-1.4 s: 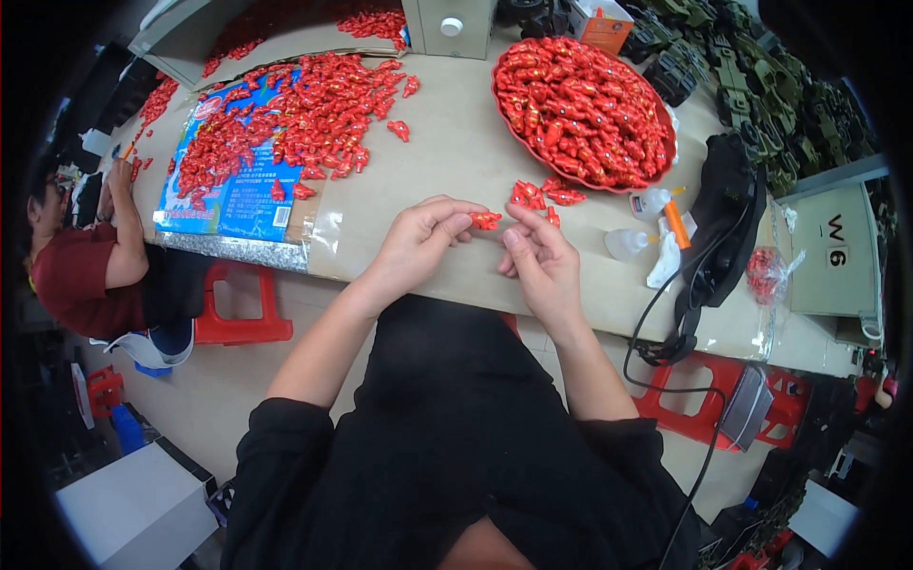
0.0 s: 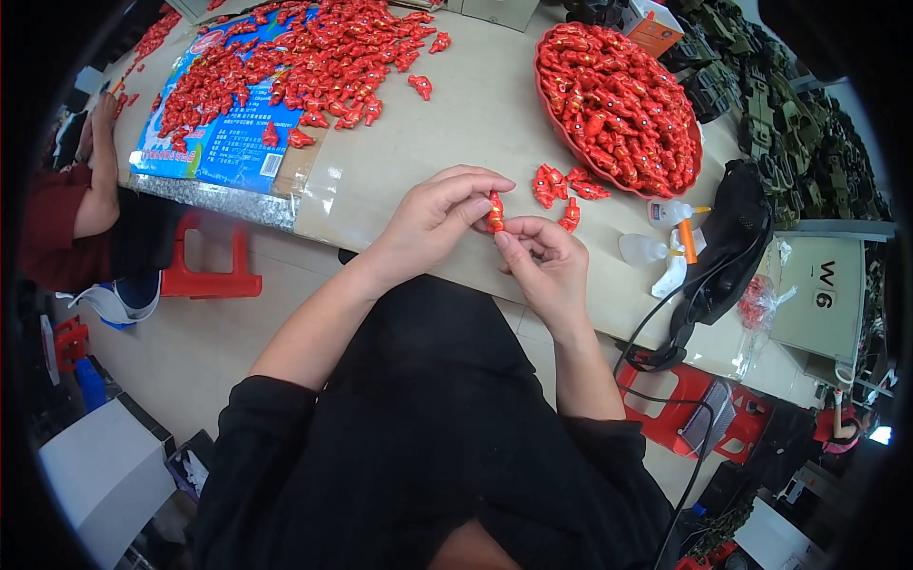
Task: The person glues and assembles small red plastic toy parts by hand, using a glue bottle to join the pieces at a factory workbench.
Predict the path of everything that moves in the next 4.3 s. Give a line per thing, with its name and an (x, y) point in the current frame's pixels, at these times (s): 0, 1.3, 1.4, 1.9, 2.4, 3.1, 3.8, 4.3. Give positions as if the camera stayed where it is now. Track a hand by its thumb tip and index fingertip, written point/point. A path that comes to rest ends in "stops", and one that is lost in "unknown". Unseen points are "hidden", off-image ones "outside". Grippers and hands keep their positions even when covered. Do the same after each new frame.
small red plastic toy: (542, 188) (542, 188) (542, 188) (542, 188) (542, 188) (542, 188) (524, 216) (513, 223)
left hand: (486, 202)/(511, 189) (499, 246)/(515, 206) (499, 247)/(515, 208) (502, 246)/(517, 211) (503, 247)/(517, 213) (494, 231)/(499, 208) (512, 217)/(534, 194) (511, 216)/(526, 203)
right hand: (503, 239)/(505, 228) (509, 234)/(505, 227) (510, 235)/(504, 228) (511, 233)/(506, 231) (511, 233)/(504, 231) (570, 219)/(579, 205) (546, 226)/(532, 216) (524, 239)/(520, 227)

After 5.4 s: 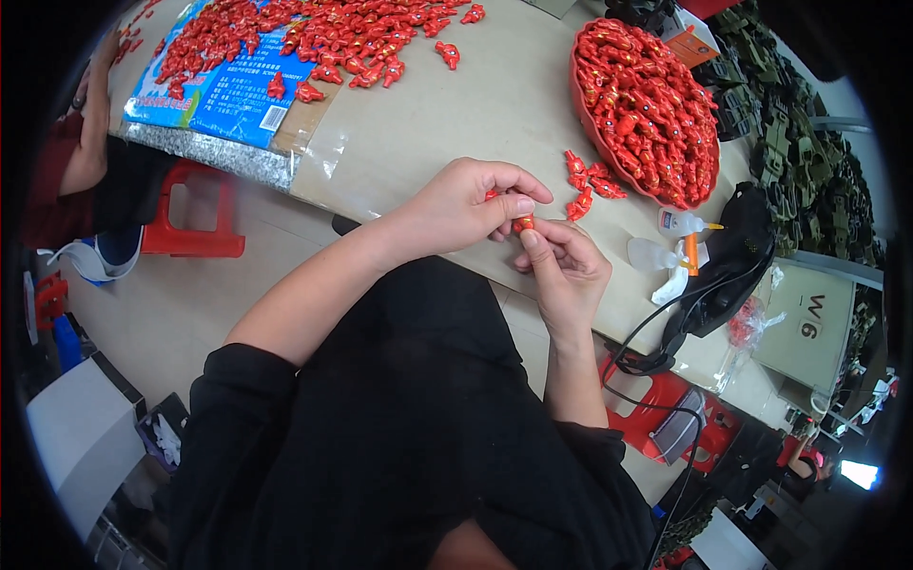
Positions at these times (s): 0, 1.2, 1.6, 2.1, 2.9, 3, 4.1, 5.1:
small red plastic toy: (522, 222) (521, 224) (524, 220) (519, 220) (495, 196) (494, 195) hidden hidden
small red plastic toy: (579, 205) (579, 205) (579, 205) (579, 205) (543, 202) (541, 201) (529, 210) (523, 212)
left hand: (532, 206)/(547, 206) (534, 204)/(540, 212) (540, 199)/(539, 208) (537, 197)/(536, 205) (531, 196)/(540, 185) (531, 197)/(541, 189) (531, 185)/(533, 198) (533, 188)/(532, 207)
right hand: (529, 235)/(531, 222) (530, 237)/(528, 228) (531, 232)/(529, 224) (531, 228)/(531, 220) (541, 220)/(554, 197) (538, 220)/(551, 197) (539, 224)/(535, 213) (530, 225)/(526, 219)

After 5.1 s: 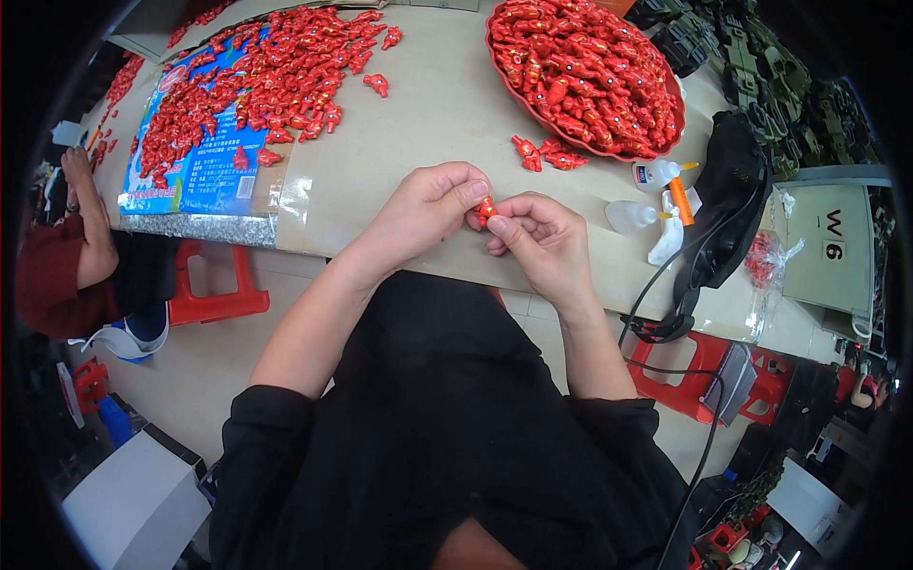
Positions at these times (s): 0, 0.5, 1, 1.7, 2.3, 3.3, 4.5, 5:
small red plastic toy: (484, 211) (483, 214) (477, 205) (450, 236) stops
small red plastic toy: (528, 152) (528, 152) (528, 152) (487, 177) (490, 188) (483, 184) (476, 208) (476, 208)
small red plastic toy: (565, 160) (565, 160) (565, 160) (565, 160) (565, 160) (565, 160) (563, 161) (498, 170)
left hand: (487, 185)/(493, 203) (485, 189)/(494, 204) (472, 167)/(470, 183) (485, 172)/(493, 164) (490, 173)/(500, 175) (492, 167)/(501, 176) (486, 176)/(490, 170) (492, 178)/(507, 159)
right hand: (496, 221)/(492, 216) (493, 225)/(491, 218) (538, 175)/(550, 165) (504, 189)/(506, 177) (505, 193)/(501, 189) (505, 192)/(500, 188) (572, 173)/(582, 169) (523, 174)/(509, 176)

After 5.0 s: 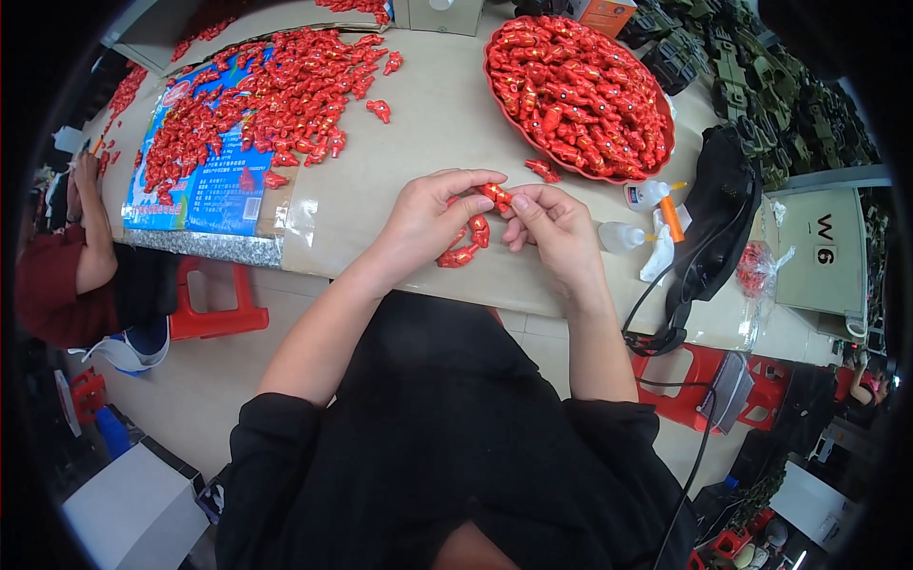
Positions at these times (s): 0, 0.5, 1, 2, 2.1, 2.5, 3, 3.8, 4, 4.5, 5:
small red plastic toy: (495, 195) (487, 203) (484, 215) (486, 206) (487, 206) (487, 205) (491, 229) (491, 229) (491, 229) (491, 229) hidden
small red plastic toy: (542, 170) (542, 170) (542, 170) (542, 170) (542, 170) (542, 170) (495, 191) (493, 202) (494, 208) (494, 208) (491, 185)
right hand: (519, 198)/(506, 199) (503, 218)/(499, 210) (498, 219)/(493, 216) (505, 210)/(499, 204) (504, 209)/(499, 203) (537, 195)/(539, 191) (505, 205)/(514, 188) (506, 210)/(500, 200) (506, 210)/(500, 203) (506, 211)/(501, 204) (525, 195)/(521, 184)

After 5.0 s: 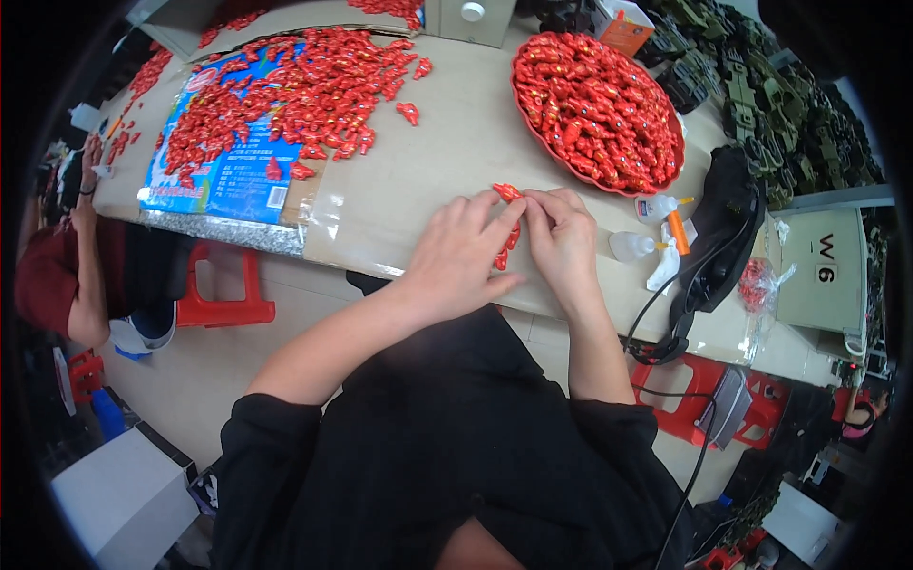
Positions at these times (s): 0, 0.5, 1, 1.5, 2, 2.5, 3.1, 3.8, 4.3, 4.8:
handful of red plastic toys: (506, 245) (522, 191) (505, 169) (409, 154) (413, 170) (391, 68) outside hidden hidden hidden
left hand: (511, 257)/(516, 199) (522, 210)/(519, 170) (499, 183)/(493, 172) (409, 124)/(428, 119) (408, 132)/(432, 130) (493, 167)/(487, 158) outside outside outside outside
right hand: (538, 203)/(535, 193) (554, 204)/(543, 187) (560, 209)/(551, 199) (559, 207)/(551, 199) (554, 211)/(546, 201) (554, 217)/(544, 209) (557, 220)/(544, 214) (569, 231)/(561, 224) (560, 241)/(552, 232) (560, 241)/(551, 232)

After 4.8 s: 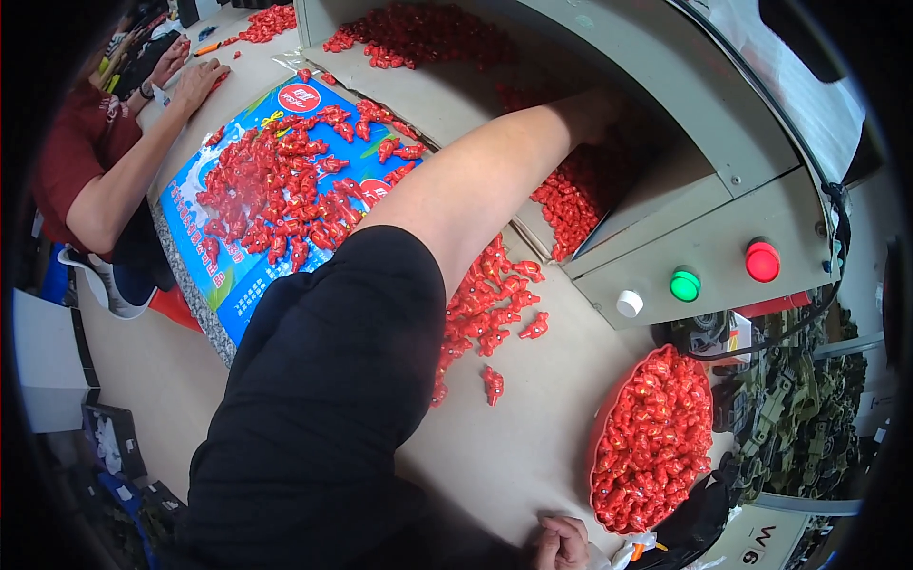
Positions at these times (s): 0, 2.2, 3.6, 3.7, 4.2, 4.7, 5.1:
left hand: (603, 126)/(614, 116) (618, 115)/(624, 102) (498, 416)/(529, 389) (519, 406)/(545, 372) (476, 370)/(500, 334) (513, 466)/(521, 456) (507, 463)/(524, 459)
right hand: (552, 534)/(550, 522) (550, 530)/(545, 520) (557, 513)/(549, 509) (563, 502)/(555, 496) (564, 487)/(559, 478) (545, 498)/(545, 489) (540, 507)/(540, 500)

